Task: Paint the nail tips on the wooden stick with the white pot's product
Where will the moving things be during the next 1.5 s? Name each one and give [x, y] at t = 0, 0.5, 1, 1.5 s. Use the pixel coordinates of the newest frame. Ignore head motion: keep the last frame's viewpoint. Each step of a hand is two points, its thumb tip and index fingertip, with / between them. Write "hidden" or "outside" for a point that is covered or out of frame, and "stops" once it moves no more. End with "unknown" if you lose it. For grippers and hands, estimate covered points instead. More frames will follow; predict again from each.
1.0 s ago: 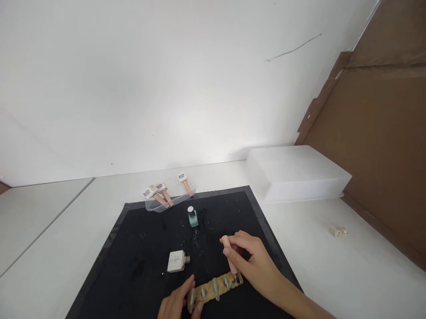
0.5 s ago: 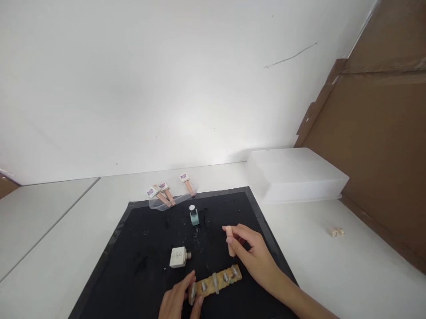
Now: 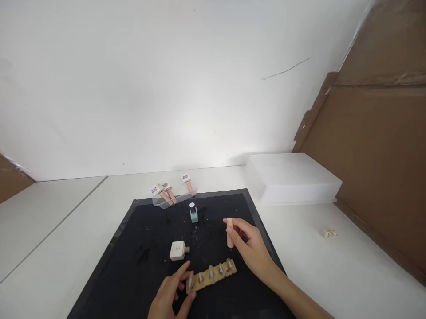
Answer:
wooden stick with nail tips: [211, 276] [210, 270] [198, 251] [193, 249]
left hand: [187, 286]/[189, 262] [188, 273]/[198, 249] [177, 249]/[186, 231] [173, 243]/[181, 223]
right hand: [227, 226]/[229, 242] [227, 230]/[224, 240] [228, 227]/[220, 228] [227, 228]/[219, 230]

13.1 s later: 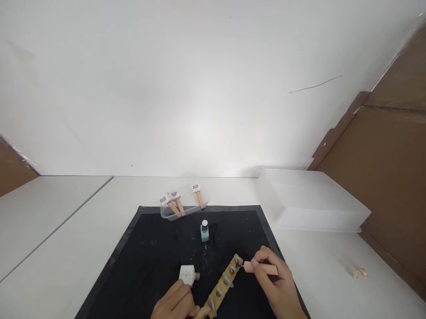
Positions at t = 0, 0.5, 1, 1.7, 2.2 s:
pink-handled polish brush: [259, 269] [259, 271] [258, 272] [256, 275] [254, 276]
right hand: [254, 257]/[257, 274] [253, 260]/[256, 277] [252, 261]/[256, 280] [250, 264]/[253, 281] [248, 266]/[251, 283]

